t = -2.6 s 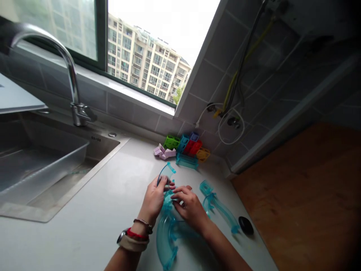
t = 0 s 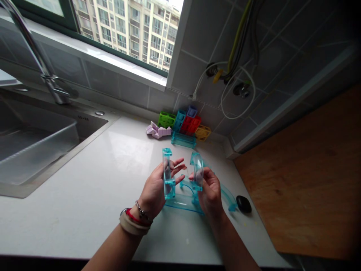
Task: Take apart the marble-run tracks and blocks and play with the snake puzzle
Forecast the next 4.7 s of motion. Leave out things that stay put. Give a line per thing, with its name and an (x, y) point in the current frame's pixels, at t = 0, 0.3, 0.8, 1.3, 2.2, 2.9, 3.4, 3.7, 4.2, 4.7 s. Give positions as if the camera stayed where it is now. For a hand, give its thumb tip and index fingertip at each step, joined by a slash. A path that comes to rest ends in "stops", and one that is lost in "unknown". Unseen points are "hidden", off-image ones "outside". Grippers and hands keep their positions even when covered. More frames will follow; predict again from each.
translucent teal arched ramp track: (168, 173) (170, 175) (170, 176) (173, 177) (182, 184) (183, 185) (185, 186) (185, 187) (188, 187) (193, 179)
translucent teal curved track: (197, 170) (193, 169) (195, 172) (198, 168) (199, 181) (200, 182) (202, 182) (202, 182) (198, 184) (199, 177)
left hand: (170, 156)/(174, 170) (175, 158)/(181, 172) (173, 157)/(177, 172) (175, 159)/(186, 164) (186, 166)/(192, 174) (186, 168)/(192, 177) unknown
right hand: (197, 176)/(197, 177) (189, 182)/(193, 179) (195, 180)/(196, 173) (199, 174)/(201, 176) (198, 176)/(202, 185) (198, 177)/(202, 187) (199, 181)/(202, 188) (198, 182)/(202, 188) (195, 185)/(199, 192) (198, 178)/(202, 187)

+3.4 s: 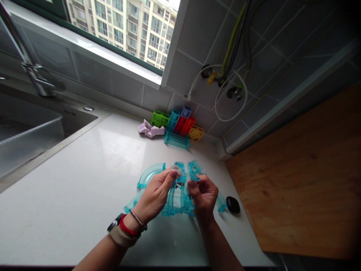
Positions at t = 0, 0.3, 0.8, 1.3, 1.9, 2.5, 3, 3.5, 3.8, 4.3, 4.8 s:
translucent teal arched ramp track: (174, 187) (174, 188) (177, 188) (183, 179) (192, 170) (187, 172) (183, 165) (172, 145) (173, 146) (176, 146) (176, 146)
translucent teal curved track: (192, 183) (191, 183) (188, 185) (189, 178) (194, 165) (188, 167) (184, 160) (173, 145) (173, 147) (177, 147) (177, 147)
right hand: (189, 182)/(192, 190) (188, 183)/(192, 190) (184, 186)/(188, 193) (188, 179)/(192, 188) (196, 172)/(197, 173) (188, 177)/(189, 175) (185, 173)/(184, 175) (177, 146)/(180, 149) (176, 149)/(178, 147) (183, 146)/(183, 144) (211, 213)/(207, 213)

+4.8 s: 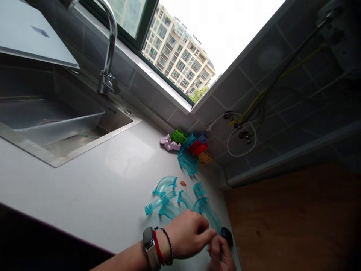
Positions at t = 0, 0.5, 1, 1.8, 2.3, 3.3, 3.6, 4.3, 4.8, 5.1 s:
translucent teal arched ramp track: (159, 203) (159, 203) (159, 203) (166, 196) (170, 198) (169, 178) (173, 171) outside outside outside
translucent teal curved track: (165, 182) (165, 182) (165, 182) (165, 182) (165, 182) (174, 176) (178, 169) outside outside outside
left hand: (216, 231)/(199, 240) (202, 218)/(198, 218) (176, 195)/(171, 187) (174, 198)/(166, 196) (172, 204)/(167, 204) (175, 177)/(174, 169) (180, 175)/(178, 165) outside/(198, 247) outside/(216, 269) outside
right hand: (216, 235)/(209, 235) (215, 242)/(199, 256) (226, 249)/(206, 257) (234, 252)/(213, 259) (235, 254)/(211, 260) (233, 254)/(212, 261) (234, 254)/(212, 262) outside outside outside

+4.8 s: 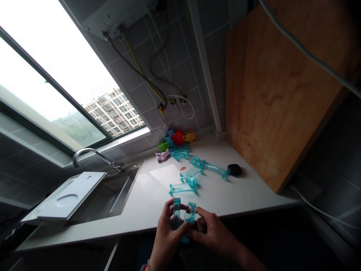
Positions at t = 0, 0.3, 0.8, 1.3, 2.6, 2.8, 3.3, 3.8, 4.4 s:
translucent teal arched ramp track: (177, 216) (180, 221) (180, 231) (177, 223) (183, 221) (178, 221) (186, 247) (187, 217) (194, 221)
translucent teal curved track: (190, 216) (196, 224) (195, 231) (187, 224) (208, 215) (203, 227) (195, 233) (193, 213) (198, 219)
left hand: (190, 220)/(180, 201) (192, 229)/(181, 205) (182, 216)/(185, 210) (182, 217)/(179, 203) (176, 203)/(185, 202) (176, 206)/(186, 208) (189, 211)/(194, 213) (191, 214)/(188, 199) (201, 218)/(194, 203)
right hand: (187, 237)/(185, 215) (186, 237)/(184, 219) (196, 231)/(183, 215) (193, 235)/(183, 216) (204, 206)/(202, 206) (201, 223)/(201, 222) (196, 239)/(185, 245) (206, 211)/(203, 199) (203, 210)/(199, 207)

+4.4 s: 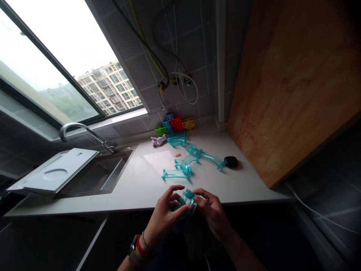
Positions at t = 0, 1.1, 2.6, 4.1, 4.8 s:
translucent teal arched ramp track: (184, 207) (183, 209) (174, 147) (173, 152) (173, 152)
translucent teal curved track: (189, 205) (189, 212) (177, 148) (174, 151) (174, 151)
left hand: (192, 205)/(186, 190) (187, 199)/(194, 186) (178, 149)/(175, 150) (180, 200)/(177, 200) (176, 190)/(178, 190)
right hand: (195, 198)/(191, 195) (198, 191)/(193, 195) (190, 195)/(185, 197) (141, 235)/(133, 217) (147, 223)/(142, 211)

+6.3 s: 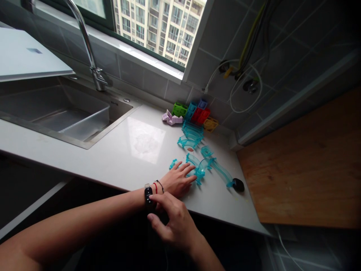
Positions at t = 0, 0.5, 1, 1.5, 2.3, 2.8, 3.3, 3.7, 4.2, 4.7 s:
right hand: (151, 220)/(148, 200) (161, 208)/(156, 192) (156, 200)/(149, 193) (159, 201)/(148, 196) (170, 202)/(165, 191) (161, 201)/(151, 192) (181, 203)/(173, 191) (165, 203)/(157, 186) (165, 211)/(154, 198) (193, 197)/(187, 186)

